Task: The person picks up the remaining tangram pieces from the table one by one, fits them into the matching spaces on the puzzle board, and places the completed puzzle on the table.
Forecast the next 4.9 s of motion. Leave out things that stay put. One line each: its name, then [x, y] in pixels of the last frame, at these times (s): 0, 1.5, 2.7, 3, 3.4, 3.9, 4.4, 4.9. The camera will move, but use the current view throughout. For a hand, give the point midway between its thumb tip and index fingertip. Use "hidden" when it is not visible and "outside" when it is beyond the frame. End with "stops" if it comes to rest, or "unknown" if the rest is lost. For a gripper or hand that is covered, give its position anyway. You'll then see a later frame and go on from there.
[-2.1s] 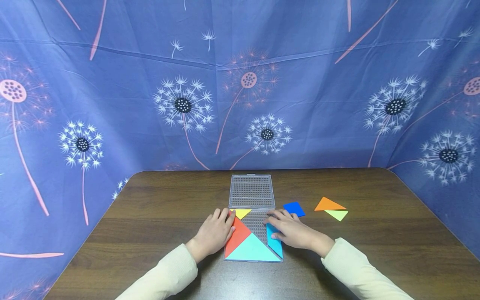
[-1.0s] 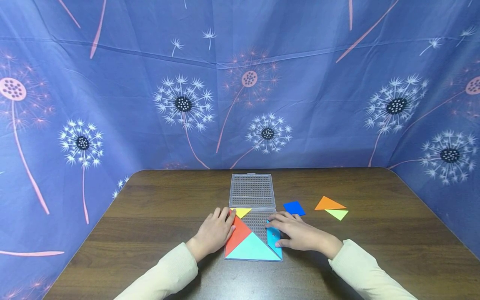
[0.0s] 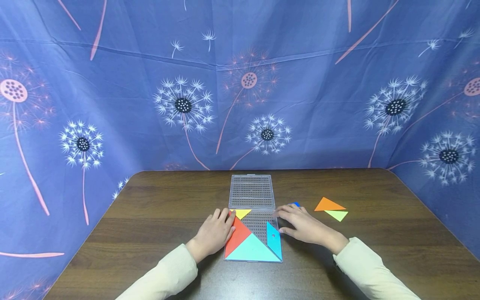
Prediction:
right hand: [281, 227] [277, 230] [294, 214] [297, 213] stops

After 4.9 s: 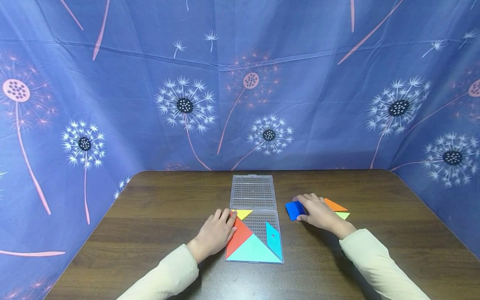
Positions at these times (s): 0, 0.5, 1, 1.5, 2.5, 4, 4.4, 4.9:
dark blue square tangram piece: [296, 211] [294, 211] [295, 212] [293, 211] [285, 211] [261, 219] [257, 220] [254, 221]
right hand: [301, 211] [301, 210] [302, 208] [302, 207] [291, 205] [265, 212] [260, 214] [257, 214]

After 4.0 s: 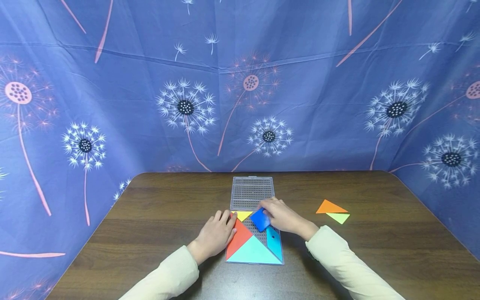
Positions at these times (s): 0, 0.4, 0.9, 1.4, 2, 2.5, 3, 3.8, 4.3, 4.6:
right hand: [265, 214] [260, 215] [257, 215] [254, 217] [254, 219] [254, 222] [254, 225] stops

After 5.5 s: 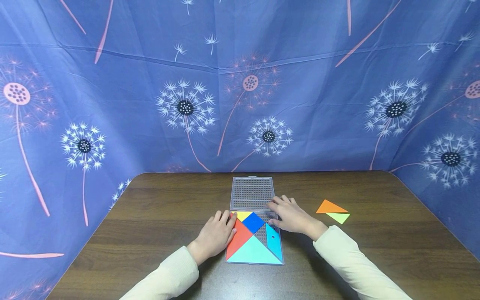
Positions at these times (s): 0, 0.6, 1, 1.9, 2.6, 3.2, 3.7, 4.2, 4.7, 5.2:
right hand: [272, 217] [291, 214] [306, 213] [332, 214] [341, 220] stops

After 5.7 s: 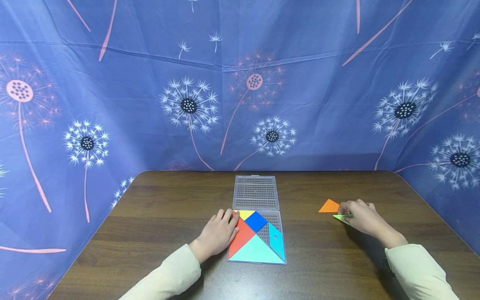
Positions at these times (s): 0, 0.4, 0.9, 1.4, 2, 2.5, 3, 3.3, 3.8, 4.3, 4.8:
small lime-green triangle tangram piece: [343, 218] [339, 216] [331, 215] [323, 215] [315, 217] [304, 218] [296, 221] [290, 222] [282, 224] [274, 225] [268, 227]
right hand: [347, 221] [345, 217] [334, 211] [327, 212] [318, 212] [306, 213] [298, 215] [293, 217] [285, 219] [277, 221] [271, 224]

